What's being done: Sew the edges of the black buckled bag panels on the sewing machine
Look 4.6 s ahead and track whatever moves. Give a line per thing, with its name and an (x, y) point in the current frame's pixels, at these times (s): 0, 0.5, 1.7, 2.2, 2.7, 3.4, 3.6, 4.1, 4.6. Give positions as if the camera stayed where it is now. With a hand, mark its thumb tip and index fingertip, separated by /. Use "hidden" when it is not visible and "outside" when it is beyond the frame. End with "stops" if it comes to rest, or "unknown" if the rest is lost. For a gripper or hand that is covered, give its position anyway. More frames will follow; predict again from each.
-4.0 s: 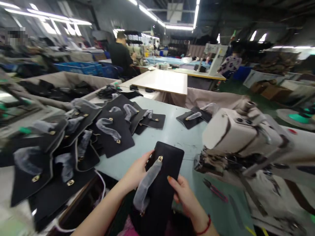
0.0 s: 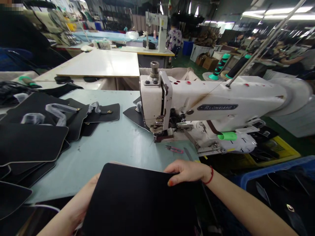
black buckled panel with wrapped handle: (133, 166) (137, 173) (136, 173) (135, 174) (136, 174) (137, 172) (138, 173) (136, 175) (135, 176)
plain black lining panel: (143, 200) (147, 205) (141, 205) (140, 203) (141, 199) (137, 192) (137, 192) (135, 188) (133, 188)
left hand: (122, 181)/(121, 176) (112, 186)/(116, 187) (122, 192)/(118, 198) (125, 192)/(124, 197) (128, 193)/(130, 193) (125, 189)/(126, 195) (126, 191)/(127, 196) (129, 191)/(129, 198) (130, 193)/(129, 199)
right hand: (169, 186)/(161, 187) (180, 195)/(172, 199) (157, 187)/(161, 199) (148, 186)/(160, 191) (142, 186)/(158, 188) (143, 182)/(152, 191) (140, 182)/(148, 192) (134, 181)/(135, 191) (132, 183)/(126, 188)

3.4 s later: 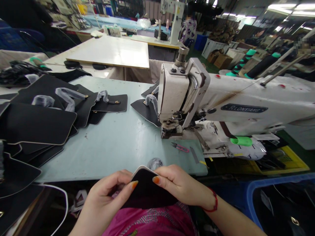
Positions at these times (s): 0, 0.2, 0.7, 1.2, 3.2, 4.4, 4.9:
black buckled panel with wrapped handle: (147, 168) (147, 169) (146, 171) (145, 172) (129, 169) (150, 125) (150, 126)
left hand: (134, 184)/(134, 189) (135, 185)/(136, 190) (138, 186)/(138, 193) (139, 189)/(139, 195) (131, 191)/(133, 182) (156, 127)/(155, 126) (155, 128)/(153, 127)
right hand: (154, 180)/(162, 189) (152, 180)/(158, 190) (146, 178)/(145, 187) (144, 179)/(136, 183) (145, 183)/(145, 194) (163, 134)/(159, 143) (163, 134)/(159, 143)

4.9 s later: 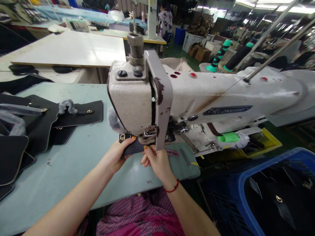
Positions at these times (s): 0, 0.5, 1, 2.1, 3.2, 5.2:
black buckled panel with wrapped handle: (129, 138) (127, 140) (127, 138) (116, 126) (106, 159) (120, 166)
pink thread snips: (172, 153) (172, 153) (172, 153) (172, 153) (172, 153) (173, 163)
left hand: (136, 139)/(135, 137) (135, 144)/(136, 142) (135, 142)/(137, 139) (133, 143)/(133, 141) (145, 153)/(150, 152) unknown
right hand: (146, 146)/(142, 157) (144, 148)/(140, 162) (144, 144)/(137, 159) (142, 143)/(137, 158) (149, 145)/(153, 160) (171, 164)/(169, 162)

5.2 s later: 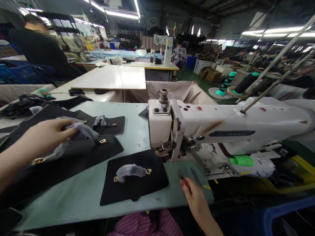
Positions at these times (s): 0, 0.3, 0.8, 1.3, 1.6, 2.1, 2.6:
black buckled panel with wrapped handle: (134, 176) (134, 176) (133, 174) (121, 178) (125, 177) (125, 170) (125, 169)
pink thread snips: (184, 180) (175, 169) (183, 174) stops
right hand: (181, 182)/(179, 180) (175, 172)/(173, 166) (159, 166)/(157, 174) (160, 166)/(164, 178) (160, 166)/(164, 178) (160, 160)/(164, 172) (162, 177)/(159, 188)

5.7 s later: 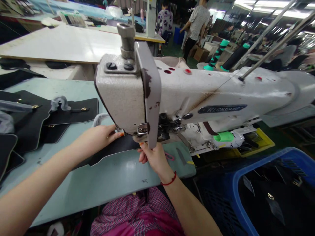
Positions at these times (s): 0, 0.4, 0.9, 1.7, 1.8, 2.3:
left hand: (118, 133)/(115, 133) (136, 152)/(141, 156) (136, 143)/(132, 158) (139, 143)/(133, 152) (139, 142)/(132, 151) (137, 139)/(136, 146)
right hand: (140, 141)/(138, 154) (140, 142)/(139, 153) (142, 143)/(140, 154) (144, 159)/(142, 168) (142, 161)/(141, 170) (141, 165)/(139, 175)

